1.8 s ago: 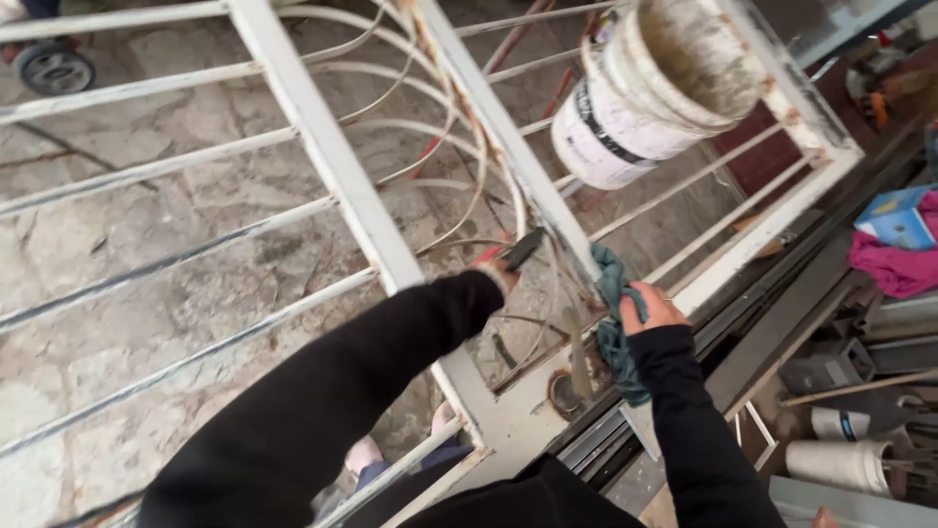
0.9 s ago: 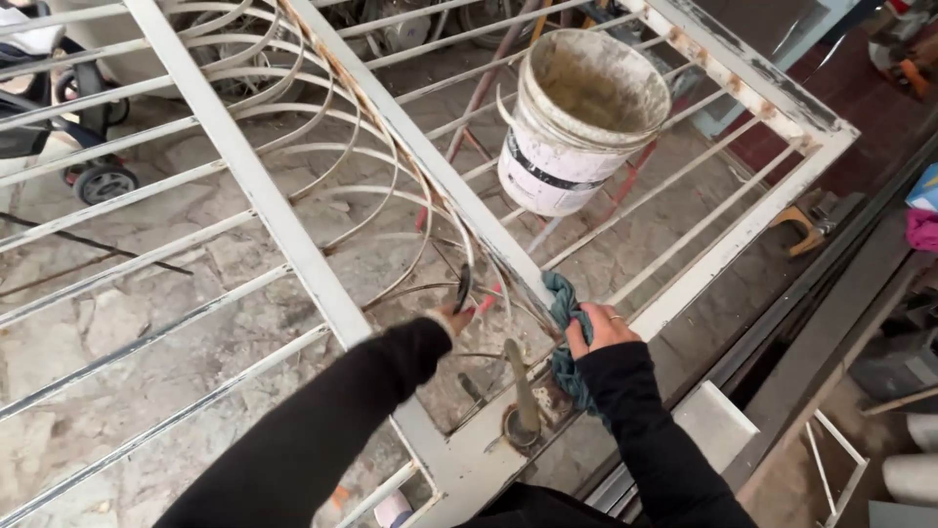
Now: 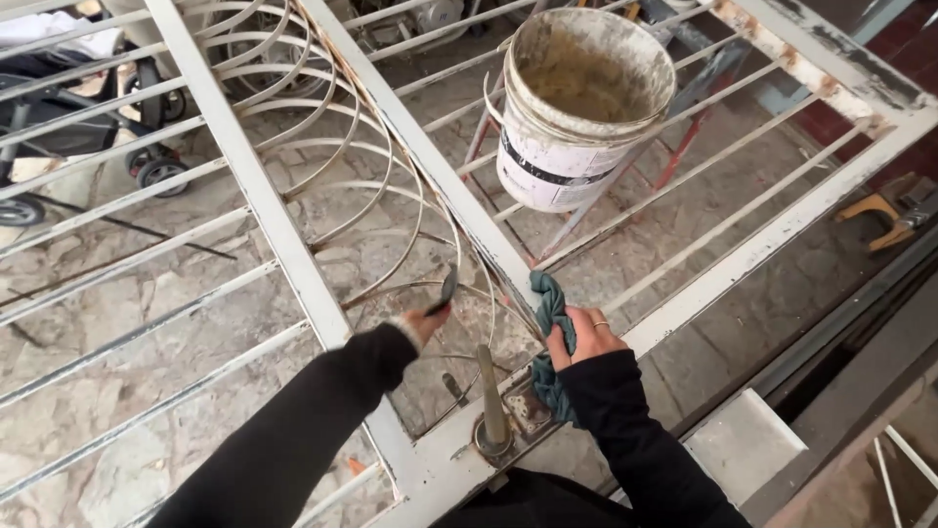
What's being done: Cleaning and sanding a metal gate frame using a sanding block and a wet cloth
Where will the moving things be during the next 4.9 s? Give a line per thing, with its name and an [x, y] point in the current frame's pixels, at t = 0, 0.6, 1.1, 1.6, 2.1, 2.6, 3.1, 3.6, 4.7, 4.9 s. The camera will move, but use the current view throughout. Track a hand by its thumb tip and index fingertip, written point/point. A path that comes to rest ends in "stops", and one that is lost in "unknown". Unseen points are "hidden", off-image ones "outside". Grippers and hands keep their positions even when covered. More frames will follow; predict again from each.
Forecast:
black sandpaper sheet: [446, 289] [443, 285] [431, 299] [425, 309] [418, 312] [444, 281] [457, 285] [302, 276] [184, 344] [205, 351]
teal cloth: [551, 342] [546, 339] [547, 337] [547, 342] [546, 339] [546, 338] [548, 336] [565, 350] [444, 378] [476, 322]
left hand: [451, 314]/[452, 303] [447, 315]/[448, 306] [442, 313]/[437, 318] [430, 327]/[424, 332] [433, 335]/[424, 338] [452, 301]/[446, 315] [465, 306]/[462, 308] [318, 299]/[320, 286] [170, 357]/[191, 336] [188, 380]/[205, 369]
right hand: [556, 330]/[566, 313] [551, 327]/[561, 312] [549, 327]/[560, 310] [552, 326]/[561, 311] [549, 326]/[559, 310] [545, 325]/[556, 309] [547, 323]/[559, 307] [567, 315]/[568, 298] [471, 318]/[445, 313] [482, 305]/[450, 302]

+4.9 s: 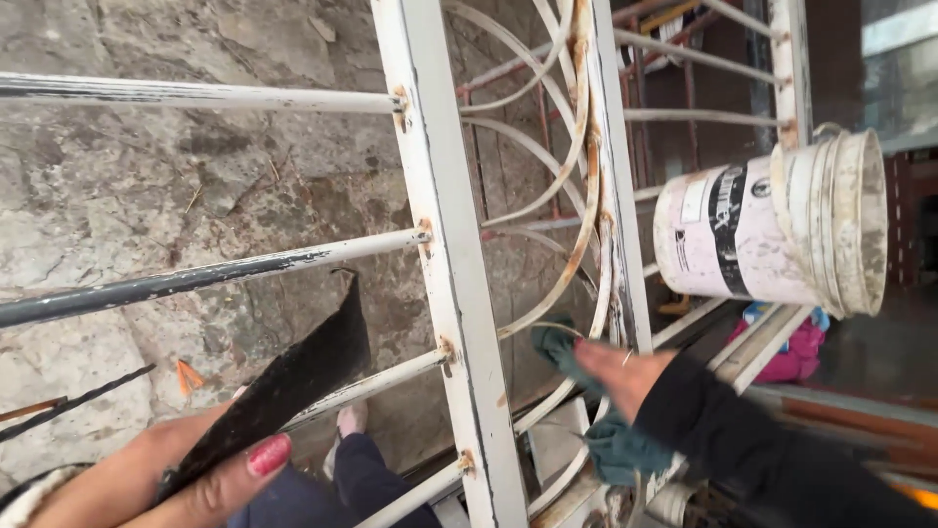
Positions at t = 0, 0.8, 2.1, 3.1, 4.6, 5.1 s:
black sandpaper sheet: [286, 384] [291, 391] [564, 356] hidden [578, 321] [562, 327]
teal cloth: [604, 408] [544, 441] [731, 437] [693, 454] [657, 470] [647, 476]
left hand: [270, 459]/[277, 417] outside/[288, 450] [569, 406]/[568, 408] [821, 199]/[787, 193] [582, 359]/[568, 317] [573, 360]/[562, 314]
right hand: [612, 387]/[566, 359] [541, 459]/[510, 419] [783, 448]/[781, 417] [709, 470]/[690, 443] [686, 457]/[680, 440] [680, 457]/[671, 437]

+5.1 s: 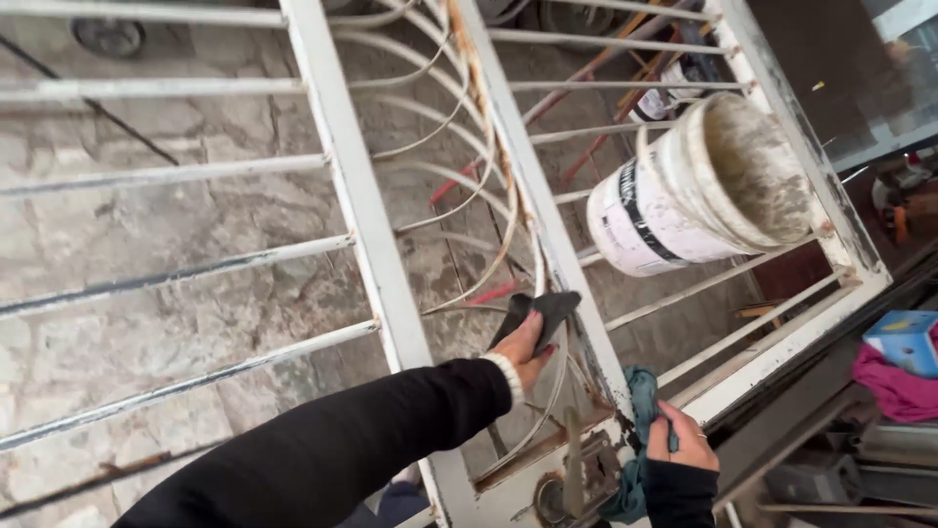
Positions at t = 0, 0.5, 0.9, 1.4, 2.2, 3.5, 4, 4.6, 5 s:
black sandpaper sheet: [539, 317] [522, 318] [518, 321] [516, 320] [526, 308] [503, 323] [504, 328] [505, 328] [513, 319]
teal cloth: [638, 443] [647, 448] [654, 448] stops
left hand: [553, 344]/[539, 307] [509, 344]/[516, 322] [506, 350]/[512, 322] [505, 346]/[514, 315] [520, 335]/[525, 297] [504, 337]/[503, 322] [506, 340]/[504, 317] [510, 335]/[505, 326] [516, 331]/[510, 318]
right hand: [663, 417]/[658, 403] [670, 427]/[663, 409] [674, 429]/[667, 410] [676, 429]/[670, 411] [681, 432]/[673, 414] [670, 429]/[665, 411] stops

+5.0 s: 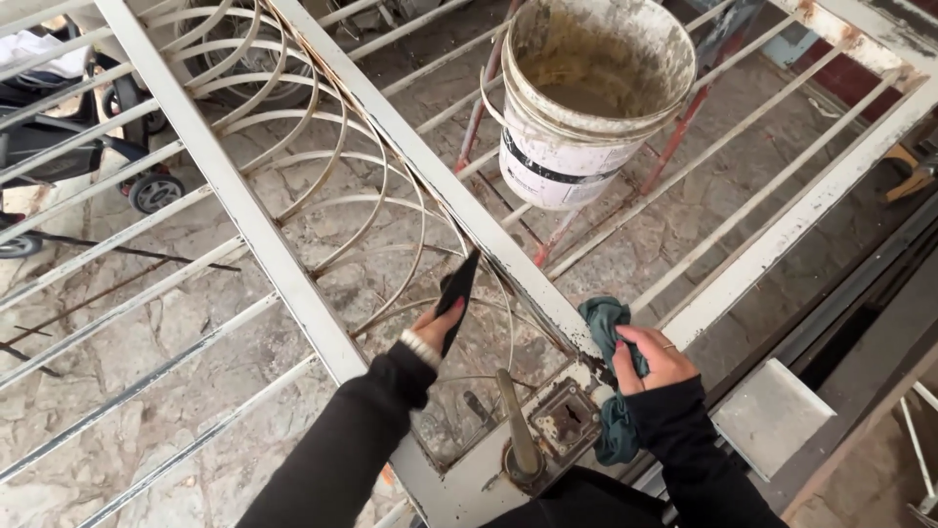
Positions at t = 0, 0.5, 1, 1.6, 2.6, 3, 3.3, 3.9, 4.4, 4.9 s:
black sandpaper sheet: [457, 293] [449, 313] [451, 283] [450, 290] [443, 311] [413, 309] [469, 297] [456, 282] [449, 298] [449, 309]
left hand: [457, 304]/[461, 292] [450, 319]/[458, 303] [469, 292]/[459, 287] [469, 301]/[462, 297] [456, 316]/[448, 310] [417, 306]/[408, 289] [479, 324]/[469, 276] [470, 301]/[460, 281] [460, 309]/[456, 299] [462, 316]/[455, 307]

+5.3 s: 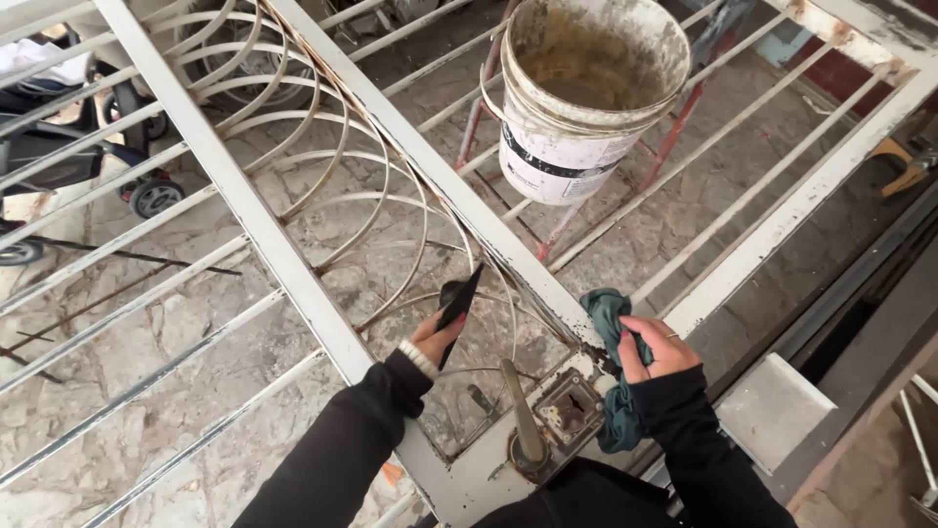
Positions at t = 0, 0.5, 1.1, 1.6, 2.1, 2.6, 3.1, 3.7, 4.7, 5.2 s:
black sandpaper sheet: [457, 305] [461, 290] [453, 294] [457, 291] [449, 314] [368, 317] [283, 308] [303, 315] [291, 304] [316, 292]
teal cloth: [614, 368] [617, 371] [615, 372] [616, 371] [612, 372] [616, 380] [569, 338] [535, 315] [502, 287] [460, 334]
left hand: [467, 316]/[462, 302] [476, 306]/[465, 289] [469, 307]/[461, 296] [470, 308]/[462, 301] [452, 322]/[449, 317] [364, 302]/[369, 292] [271, 314]/[297, 295] [298, 306]/[323, 309] [276, 303]/[318, 298] [301, 301]/[334, 287]
right hand: [627, 334]/[619, 324] [626, 336]/[619, 325] [627, 335]/[618, 324] [627, 335]/[618, 324] [625, 338]/[616, 326] [626, 346]/[618, 333] [565, 282]/[564, 271] [522, 305]/[504, 277] [508, 325]/[502, 301] [480, 312]/[451, 289]

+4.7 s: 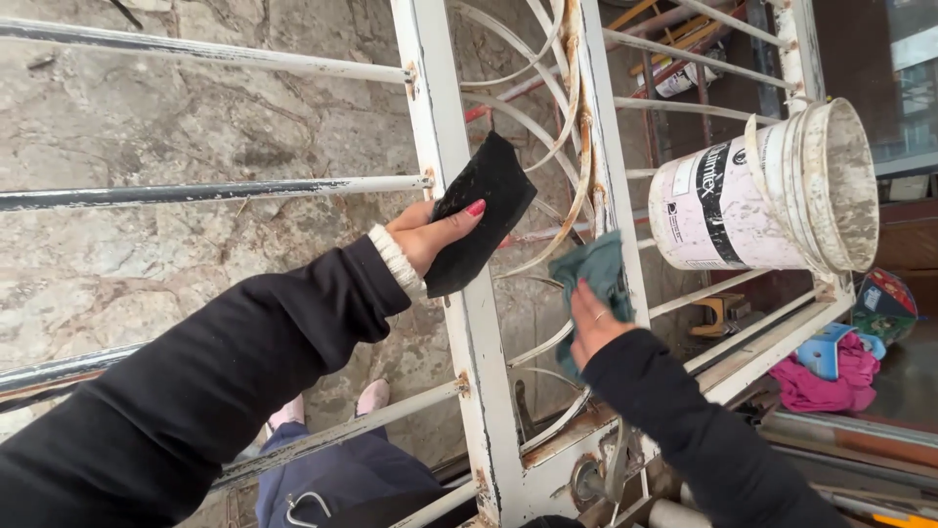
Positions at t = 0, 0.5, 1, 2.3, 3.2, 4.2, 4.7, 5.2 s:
black sandpaper sheet: [478, 214] [515, 220] [575, 260] [547, 294] [578, 275] [544, 249] [539, 267] [543, 278]
teal cloth: [591, 296] [632, 355] [698, 444] [676, 427] stops
left hand: [478, 207]/[502, 224] [508, 225]/[524, 223] [578, 291]/[575, 251] [547, 308]/[540, 287] [590, 272]/[574, 272] [548, 269]/[541, 249] [557, 277]/[541, 268] [556, 297]/[539, 284]
right hand: [579, 334]/[578, 307] [674, 349]/[646, 306] [738, 436]/[728, 408] [700, 402]/[694, 378] stops

